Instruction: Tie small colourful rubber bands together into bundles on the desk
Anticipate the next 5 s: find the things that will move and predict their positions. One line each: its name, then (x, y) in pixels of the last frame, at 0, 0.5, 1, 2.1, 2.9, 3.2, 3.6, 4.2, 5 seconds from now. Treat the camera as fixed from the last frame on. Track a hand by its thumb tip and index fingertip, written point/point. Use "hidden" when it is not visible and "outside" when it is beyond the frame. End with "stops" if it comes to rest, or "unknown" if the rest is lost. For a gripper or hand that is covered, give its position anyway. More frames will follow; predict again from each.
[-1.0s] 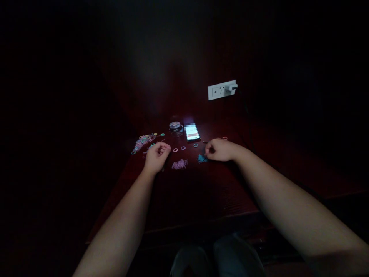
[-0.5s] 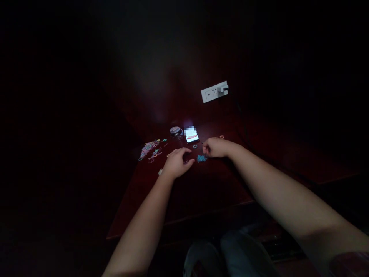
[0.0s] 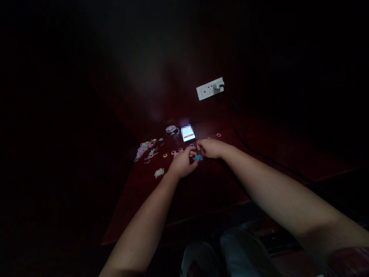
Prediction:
left hand: (197, 161)/(197, 149) (192, 164)/(195, 151) (190, 164)/(194, 153) (195, 164)/(193, 158) (197, 162)/(195, 156) (195, 163)/(194, 154) (191, 162)/(194, 157) (190, 157)/(191, 155) (195, 165)/(194, 159)

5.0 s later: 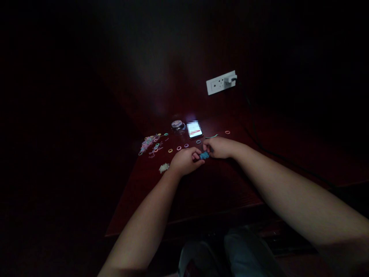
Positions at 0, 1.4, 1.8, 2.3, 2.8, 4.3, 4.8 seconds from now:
pale purple rubber band: hidden hidden hidden (151, 158) (181, 140) (197, 141) (196, 142)
left hand: (202, 162)/(201, 156) (150, 157)/(151, 158) (150, 158)/(151, 160) (149, 158)/(151, 160) (178, 140)/(181, 140) (194, 143)/(196, 143) (194, 145)/(195, 145)
right hand: (211, 155)/(205, 152) (209, 142)/(204, 144) (212, 135)/(208, 135) (213, 135)/(209, 136) (203, 142)/(201, 144) (201, 141)/(198, 143) (201, 142)/(197, 142)

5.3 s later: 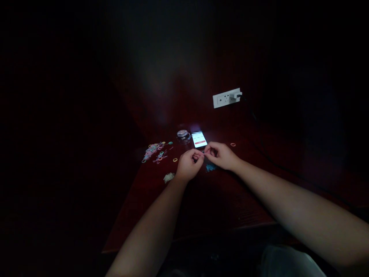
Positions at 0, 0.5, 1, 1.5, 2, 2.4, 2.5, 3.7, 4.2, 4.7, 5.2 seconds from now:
left hand: (203, 156)/(203, 156) (204, 156)/(204, 155) (202, 154)/(203, 154) (201, 154)/(202, 154) (201, 155)/(202, 155) (203, 157)/(205, 157) (203, 157)/(205, 157) (196, 152)/(197, 152) (202, 155)/(203, 155) stops

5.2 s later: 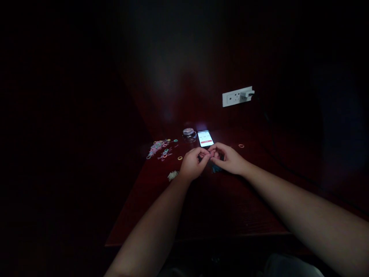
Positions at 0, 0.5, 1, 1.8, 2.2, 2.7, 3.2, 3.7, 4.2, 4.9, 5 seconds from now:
pale purple rubber band: (210, 155) (211, 156) (211, 155) (210, 155) (210, 155) (211, 154) (192, 156) (191, 167) hidden hidden hidden
left hand: (209, 155)/(209, 155) (208, 156)/(209, 156) (208, 156)/(210, 156) (206, 156)/(207, 157) (206, 156)/(207, 157) (207, 156)/(207, 158) (192, 157)/(192, 159) (189, 166)/(189, 168) (191, 164)/(192, 166) (173, 160)/(177, 161) (164, 158)/(169, 158)
right hand: (211, 159)/(210, 154) (210, 157)/(213, 157) (210, 156)/(213, 157) (213, 155)/(214, 157) (213, 155)/(215, 157) (214, 153)/(216, 155) (217, 150)/(220, 152) (216, 152)/(218, 154) stops

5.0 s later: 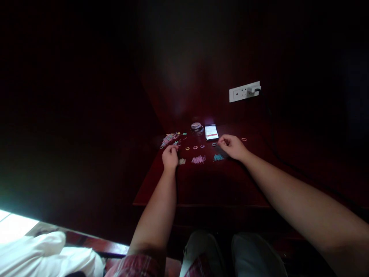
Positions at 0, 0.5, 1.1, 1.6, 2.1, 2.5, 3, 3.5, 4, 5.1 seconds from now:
pink rubber band: hidden hidden hidden hidden hidden (176, 147) (176, 147) (182, 147) (208, 147) (208, 149)
left hand: (174, 148)/(178, 148) (173, 152)/(174, 151) (173, 148)/(174, 150) (173, 147)/(174, 149) (173, 146)/(175, 150) (173, 146)/(174, 150) (174, 146)/(175, 150) (181, 146)/(182, 149) (206, 146)/(206, 147) (206, 149)/(206, 149)
right hand: (218, 144)/(220, 146) (217, 145)/(219, 147) (216, 146)/(218, 148) (216, 146)/(219, 148) (216, 147)/(218, 148) (216, 147)/(217, 148) (216, 147)/(218, 148) (213, 150)/(214, 150) (208, 150)/(208, 148) (209, 149)/(210, 150)

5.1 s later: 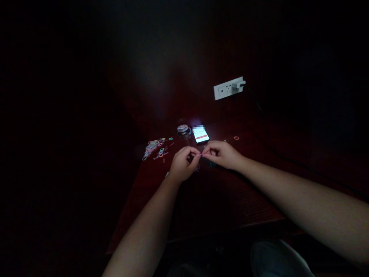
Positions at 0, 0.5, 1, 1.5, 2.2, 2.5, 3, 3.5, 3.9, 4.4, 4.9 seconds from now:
pink rubber band: (202, 155) (202, 154) (201, 156) (201, 154) (202, 155) (203, 156) (202, 155) (202, 156) (202, 155) (191, 162) hidden
left hand: (199, 156)/(199, 155) (200, 157)/(202, 152) (199, 158)/(199, 158) (198, 156)/(197, 156) (199, 157)/(199, 157) (198, 157)/(199, 157) (198, 156)/(198, 157) (198, 157)/(198, 157) (197, 156)/(198, 157) (189, 162)/(191, 163) (190, 163)/(193, 160)

